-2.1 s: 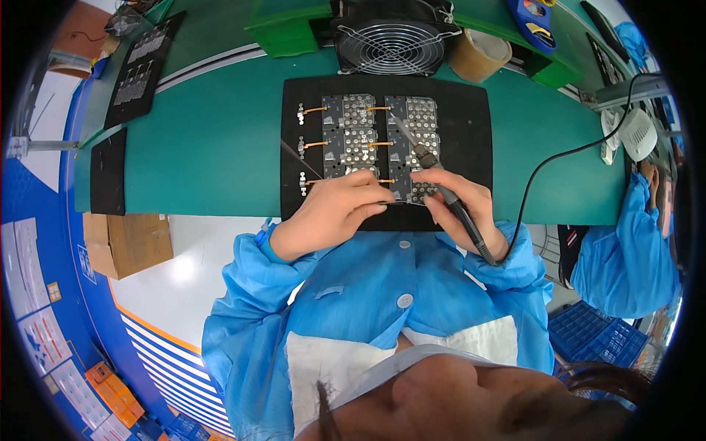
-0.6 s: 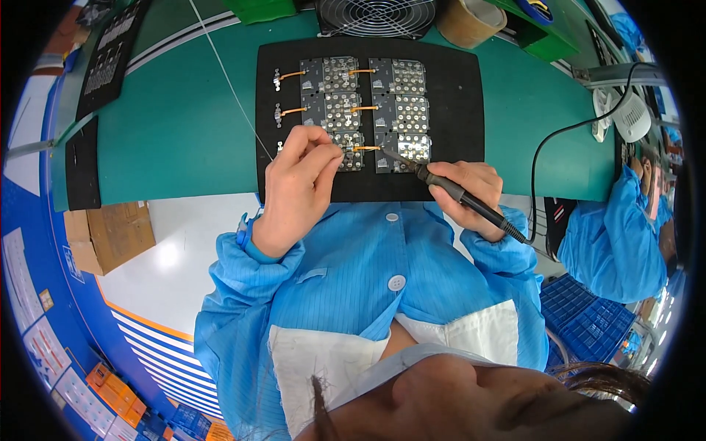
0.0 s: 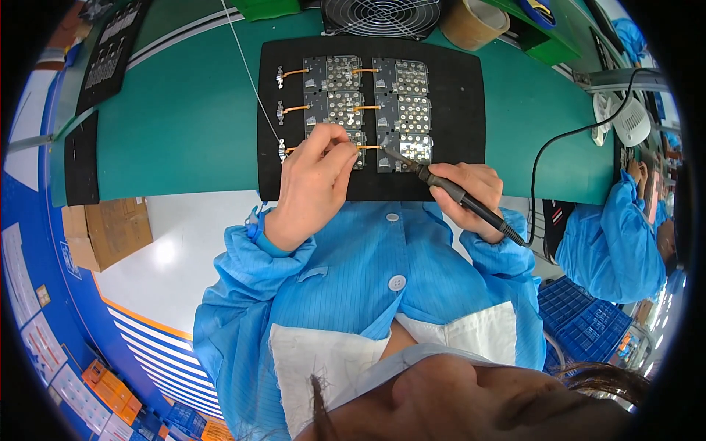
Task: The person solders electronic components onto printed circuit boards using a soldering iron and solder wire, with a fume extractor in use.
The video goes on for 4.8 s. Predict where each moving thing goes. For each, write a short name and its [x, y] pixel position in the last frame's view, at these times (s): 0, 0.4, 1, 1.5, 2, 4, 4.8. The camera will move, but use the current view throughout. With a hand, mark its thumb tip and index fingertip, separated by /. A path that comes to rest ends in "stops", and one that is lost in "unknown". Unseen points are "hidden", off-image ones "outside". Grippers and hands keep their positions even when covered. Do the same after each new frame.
black soldering iron: [450, 189] [452, 188] [453, 189] [452, 187] [452, 184] [454, 184] [501, 130]
thin silver solder wire: [274, 132] [289, 134] [292, 127] [292, 126] [292, 126] hidden [285, 124]
left hand: [351, 159]/[352, 152] [362, 153]/[363, 143] [370, 151]/[368, 144] stops
right hand: [432, 188]/[435, 167] [433, 188]/[436, 167] [434, 188]/[436, 167] [434, 187]/[437, 166] [436, 186]/[437, 166] [435, 188]/[438, 167] [490, 133]/[499, 112]

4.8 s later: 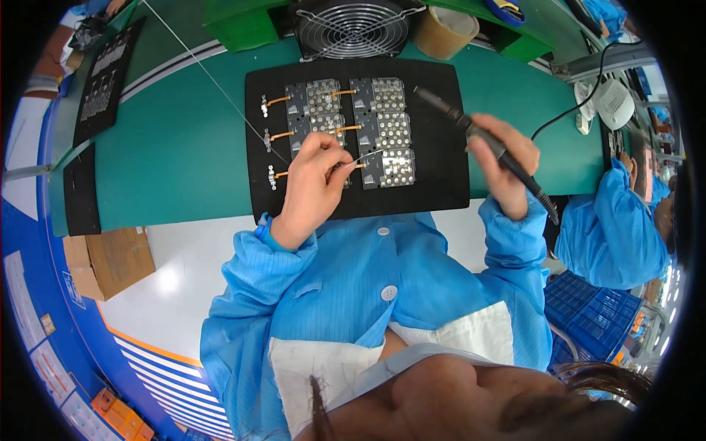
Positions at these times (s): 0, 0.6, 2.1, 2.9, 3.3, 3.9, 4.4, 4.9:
black soldering iron: [481, 136] [496, 111] [432, 158] [425, 155] [428, 160] stops
thin silver solder wire: [274, 151] [186, 199] [74, 240] [109, 73] [172, 30] [109, 83] [86, 141] [96, 138]
black tray of circuit boards: [356, 138] [356, 138] [127, 152] [169, 11] outside outside stops
left hand: [348, 167]/[346, 163] [245, 177]/[238, 183] [102, 230]/[102, 220] [161, 45]/[142, 57] [195, 19]/[200, 21] [133, 85]/[143, 78] [100, 140]/[101, 134] [108, 128]/[107, 119]
right hand: [470, 140]/[477, 119] [482, 108]/[483, 89] [420, 163]/[418, 145] [411, 172]/[413, 150] [416, 172]/[413, 151] [424, 173]/[421, 155] [416, 180]/[418, 150] [419, 175]/[417, 149]

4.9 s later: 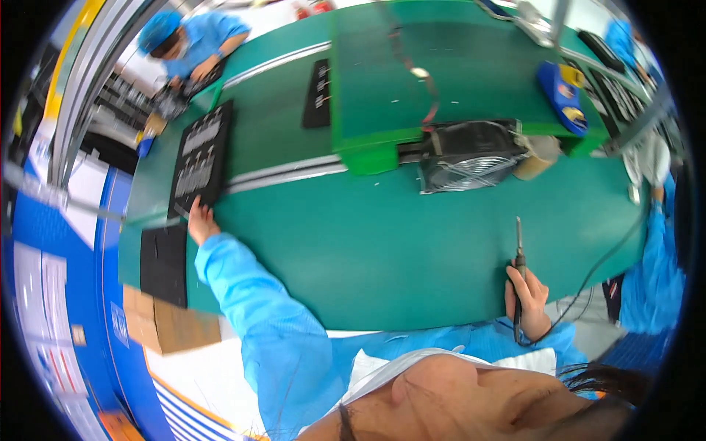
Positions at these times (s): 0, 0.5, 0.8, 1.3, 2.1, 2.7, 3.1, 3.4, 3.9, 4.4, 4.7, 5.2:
black soldering iron: [520, 276] [525, 259] [523, 256] [518, 273] [500, 278] [469, 276] [529, 271] [543, 268] [487, 285] [476, 280] [472, 263] [444, 225]
thin silver solder wire: [182, 212] [209, 211] [243, 257] [381, 243] [241, 239] [249, 263] [291, 275] [307, 269] [352, 268] [413, 309] [272, 264] [255, 258]
black tray of circuit boards: [201, 157] [198, 190] [223, 243] [329, 267] [349, 254] [358, 259] [411, 264] [427, 258] [430, 251] stops
left hand: [197, 206]/[195, 197] [220, 207]/[232, 202] [259, 252]/[276, 249] [395, 325]/[417, 315] [248, 241]/[252, 237] [258, 272]/[265, 276] [302, 283]/[311, 287] [315, 271]/[326, 277] [421, 322]/[430, 299] [411, 316]/[421, 306] [353, 277]/[355, 269] [318, 243]/[317, 240]
right hand: [509, 288]/[510, 268] [516, 279]/[514, 262] [517, 275]/[516, 257] [512, 275]/[510, 257] [489, 287]/[488, 267] [455, 286]/[453, 259] [516, 274]/[520, 251] [531, 263]/[536, 241] [466, 307]/[466, 269] [463, 302]/[449, 271] [455, 285]/[439, 256] [417, 234]/[410, 206]

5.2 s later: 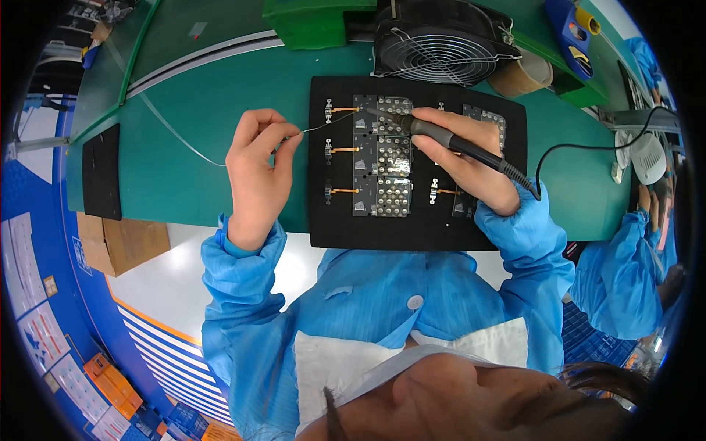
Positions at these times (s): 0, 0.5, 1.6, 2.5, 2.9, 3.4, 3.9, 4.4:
thin silver solder wire: [212, 162] [216, 158] [259, 133] [268, 123] stops
left hand: [293, 139]/[292, 136] [293, 136]/[294, 133] [338, 114]/[335, 103] [347, 112]/[345, 105] stops

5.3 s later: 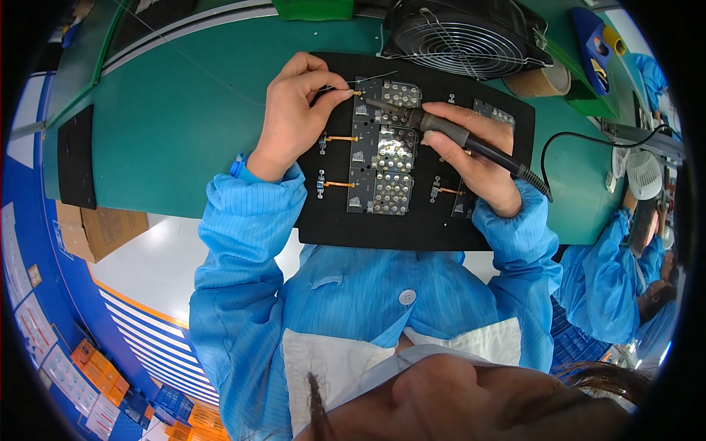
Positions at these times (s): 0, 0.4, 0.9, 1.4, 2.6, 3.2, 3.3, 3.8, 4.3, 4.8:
black soldering iron: [463, 137] [508, 166] [574, 145] [476, 201] [455, 188] stops
thin silver solder wire: [254, 101] [321, 67] [312, 87] [217, 169] [234, 156] [239, 133] [239, 130] [243, 131] [244, 136] [240, 138]
left hand: [344, 94]/[341, 85] [303, 84]/[307, 78] [294, 110]/[294, 102] [300, 156]/[300, 151] [327, 139]/[326, 132] [346, 135]/[345, 126] [346, 135]/[345, 126] stops
right hand: [425, 141]/[427, 106] [488, 173]/[496, 141] [566, 136]/[580, 120] [442, 197]/[444, 165] [424, 186]/[422, 155] [423, 184]/[423, 156] [423, 183]/[423, 154] [424, 184]/[424, 156] [424, 187]/[424, 154] [422, 189]/[421, 156]

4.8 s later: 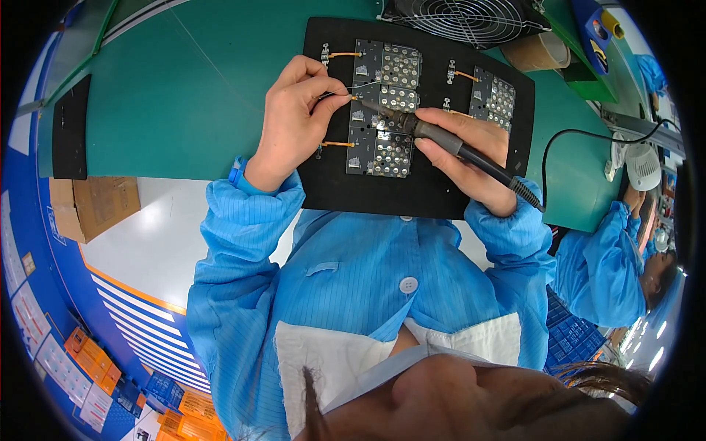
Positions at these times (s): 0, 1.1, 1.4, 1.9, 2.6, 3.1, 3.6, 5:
black soldering iron: [455, 147] [584, 136] [561, 155] [442, 194] [444, 194] [445, 192] stops
thin silver solder wire: [234, 95] [205, 112] [207, 140] [220, 159] [237, 147] [233, 135] [227, 125] [230, 126]
left hand: [342, 99]/[340, 91] [288, 112]/[287, 108] [290, 143]/[292, 139] [299, 152]/[300, 149] [323, 143]/[325, 138] [336, 137]/[339, 127] stops
right hand: [420, 147]/[419, 112] [567, 119]/[580, 105] [537, 125]/[551, 105] [410, 193]/[411, 160] [415, 191]/[414, 162] stops

